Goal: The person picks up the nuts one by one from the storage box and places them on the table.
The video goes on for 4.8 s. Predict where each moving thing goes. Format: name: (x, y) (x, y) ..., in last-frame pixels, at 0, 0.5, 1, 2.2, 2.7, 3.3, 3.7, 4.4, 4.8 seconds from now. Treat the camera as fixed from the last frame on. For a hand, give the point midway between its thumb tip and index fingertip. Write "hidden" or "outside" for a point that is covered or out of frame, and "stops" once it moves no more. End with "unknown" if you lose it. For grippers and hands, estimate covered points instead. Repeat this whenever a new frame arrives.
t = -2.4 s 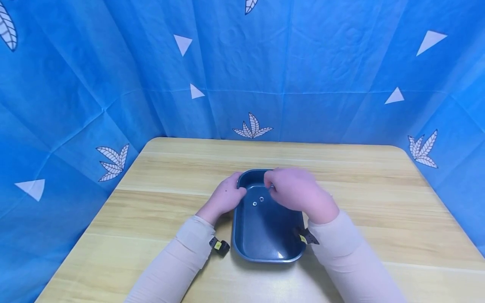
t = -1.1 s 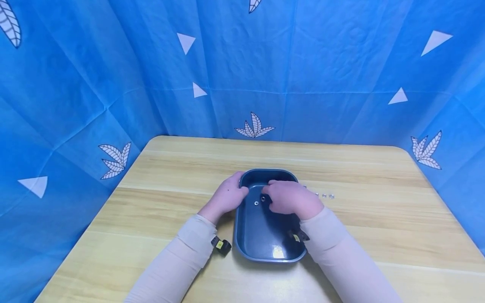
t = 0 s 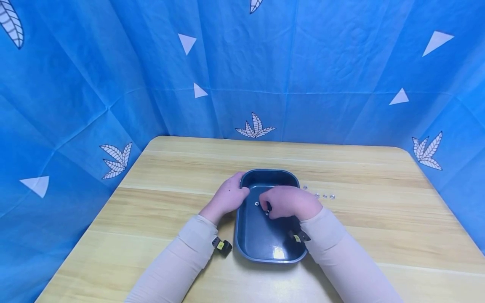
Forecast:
small silver hex nut: (268, 213) (269, 213) (270, 212) hidden hidden (274, 196) (271, 197) hidden hidden
right hand: (268, 213) (270, 215) (271, 214) (268, 205) (272, 201) (276, 198) (271, 198) stops

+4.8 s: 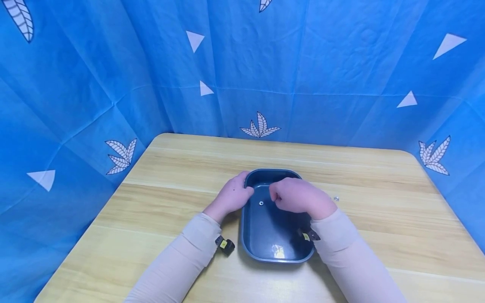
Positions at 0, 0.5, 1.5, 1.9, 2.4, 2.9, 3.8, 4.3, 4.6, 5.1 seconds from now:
small silver hex nut: hidden (284, 193) (307, 187) (314, 186) stops
right hand: (275, 201) (284, 194) (312, 187) (313, 188) (316, 188) (313, 184) (308, 182) (303, 184) (297, 185) (275, 186)

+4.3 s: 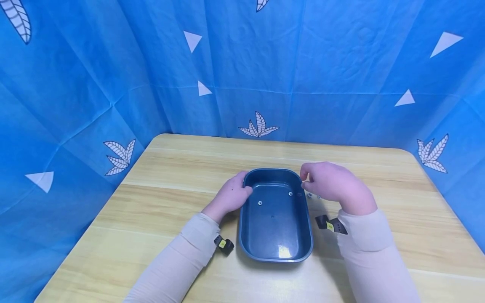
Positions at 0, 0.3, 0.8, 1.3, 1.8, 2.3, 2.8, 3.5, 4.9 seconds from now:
small silver hex nut: (260, 203) (260, 203) (260, 203) (260, 203) (260, 203) (260, 203) (260, 203) (270, 212) (271, 211)
right hand: (301, 183) (295, 185) (273, 186) (260, 190) (256, 197) (258, 205) (260, 210) (269, 214) (272, 212)

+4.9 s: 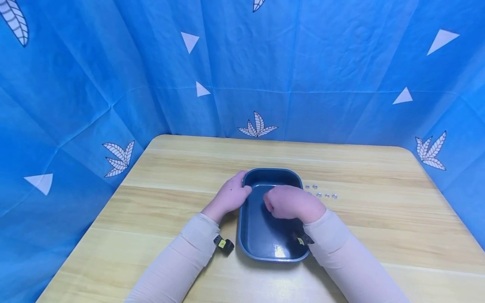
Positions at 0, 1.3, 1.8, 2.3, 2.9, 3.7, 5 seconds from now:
small silver hex nut: (271, 210) hidden (275, 202) (283, 195) hidden hidden (322, 185)
right hand: (271, 211) (275, 205) (280, 201) (285, 195) (302, 180) (314, 180) (321, 182)

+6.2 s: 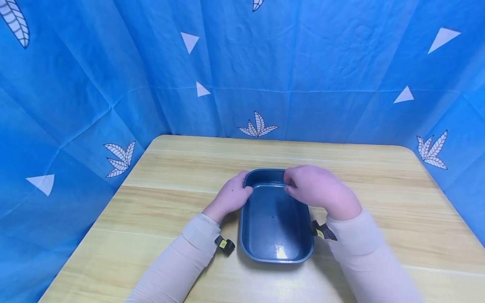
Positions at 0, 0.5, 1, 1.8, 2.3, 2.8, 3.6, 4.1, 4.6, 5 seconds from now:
right hand: (284, 188) (271, 194) (272, 197) (277, 201) (277, 204) (277, 206) (279, 200) (280, 201) (283, 198) (286, 196)

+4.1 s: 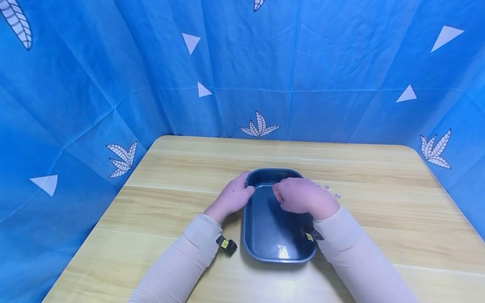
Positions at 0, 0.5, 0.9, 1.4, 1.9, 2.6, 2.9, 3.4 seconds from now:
small silver hex nut: hidden hidden hidden hidden hidden (319, 181) (326, 180) (335, 183)
right hand: (282, 201) (284, 198) (287, 196) (302, 189) (309, 185) (322, 183) (332, 181) (336, 185)

